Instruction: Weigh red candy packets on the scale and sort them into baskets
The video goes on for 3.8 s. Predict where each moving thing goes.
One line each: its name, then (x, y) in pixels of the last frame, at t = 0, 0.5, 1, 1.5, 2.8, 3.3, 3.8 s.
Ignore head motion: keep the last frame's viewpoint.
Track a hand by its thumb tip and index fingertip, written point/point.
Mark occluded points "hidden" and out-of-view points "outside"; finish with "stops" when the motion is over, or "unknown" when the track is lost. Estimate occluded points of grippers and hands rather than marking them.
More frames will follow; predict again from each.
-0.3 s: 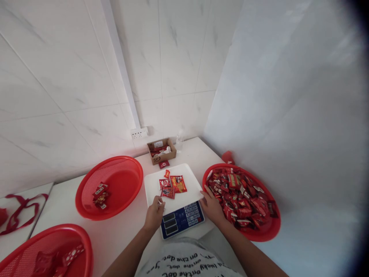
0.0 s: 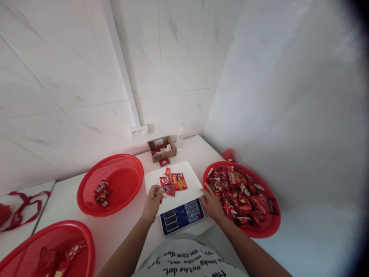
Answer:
small clear white candy packet: (161, 192) (166, 188) (172, 198) (171, 199) (180, 207) (192, 206) (193, 205)
left hand: (164, 188)/(162, 191) (166, 184)/(164, 185) (176, 197)/(171, 192) (173, 194)/(170, 191) (183, 206)/(180, 205) (197, 203)/(192, 206) (198, 205)/(195, 202)
right hand: (203, 197)/(200, 190) (203, 197)/(200, 190) (203, 197)/(200, 191) (203, 197)/(199, 191) (203, 197)/(200, 191) (194, 203)/(191, 218) (190, 203)/(189, 214)

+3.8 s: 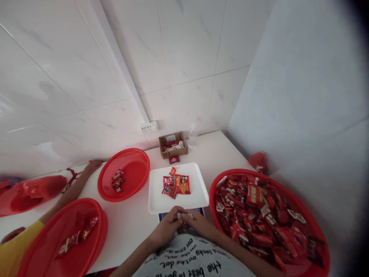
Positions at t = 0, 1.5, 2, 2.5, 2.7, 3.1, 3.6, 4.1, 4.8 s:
red and yellow snack packet: (182, 185) (182, 185) (182, 185) (182, 185) (182, 185) (182, 185) (184, 188) (185, 192) (180, 194)
left hand: (187, 219)/(187, 214) (168, 184)/(167, 179) (171, 172)/(170, 171) (172, 170)/(170, 170) (171, 174)/(169, 174) (176, 187)/(171, 177) (183, 192)/(179, 177) (187, 193)/(177, 178) (181, 192)/(173, 177)
right hand: (181, 214)/(181, 224) (202, 223)/(198, 224) stops

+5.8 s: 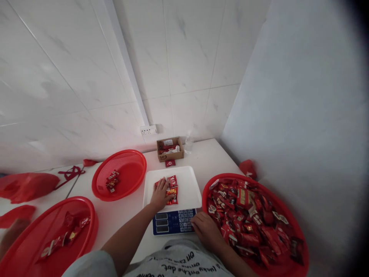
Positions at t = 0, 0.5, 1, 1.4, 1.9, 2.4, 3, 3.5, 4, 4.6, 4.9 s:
left hand: (172, 194)/(169, 181) (173, 195)/(173, 183) (179, 195)/(174, 180) (178, 195)/(175, 180) (179, 196)/(174, 182) (179, 196)/(175, 180) (176, 201)/(171, 181) (178, 196)/(170, 181) (174, 195)/(170, 182) stops

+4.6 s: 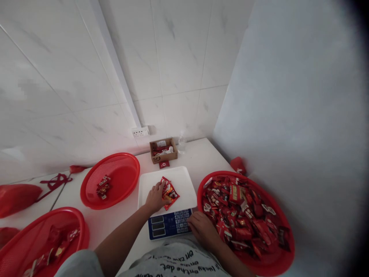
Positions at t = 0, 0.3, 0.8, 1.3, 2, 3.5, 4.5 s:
red and yellow snack packet: (171, 196) (171, 196) (172, 197) (173, 198) (174, 193) (174, 187) (174, 187)
red and white snack packet: (165, 184) (165, 185) (165, 185) (165, 184) (159, 191) (161, 186) (165, 188)
left hand: (169, 201)/(165, 182) (169, 199)/(165, 182) (167, 194)/(167, 187) (171, 194)/(171, 186) (174, 192)/(166, 177) (158, 206)/(155, 193) (171, 194)/(171, 180)

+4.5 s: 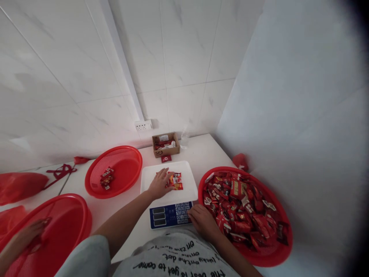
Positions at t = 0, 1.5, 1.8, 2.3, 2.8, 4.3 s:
red and white snack packet: (167, 181) (174, 193) (173, 194) (172, 193) (173, 192) (175, 189)
left hand: (172, 187)/(173, 173) (180, 188)/(175, 175) (178, 191)/(176, 176) (177, 191)/(174, 177) (178, 191)/(174, 179) (178, 190)/(178, 179)

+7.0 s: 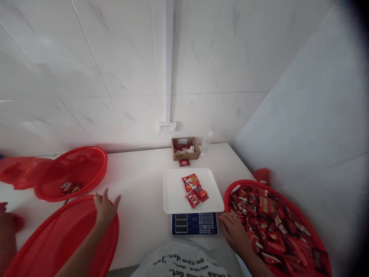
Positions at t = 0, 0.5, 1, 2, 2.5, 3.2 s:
large red plastic basket: (68, 241) (108, 217) (132, 173) stops
red and yellow snack packet: (191, 182) (191, 182) (191, 182) (195, 186) (152, 159) (139, 170)
red and white snack packet: (195, 199) (195, 199) (195, 199) (197, 192) (156, 160) (146, 182)
small orange-red candy: (199, 189) (199, 189) (199, 189) (199, 189) (199, 189) (215, 197)
left hand: (121, 198)/(108, 189) (143, 220)/(152, 195) (148, 195)/(153, 181) (200, 198)/(199, 189) (158, 161)/(154, 155) (213, 202)/(219, 199)

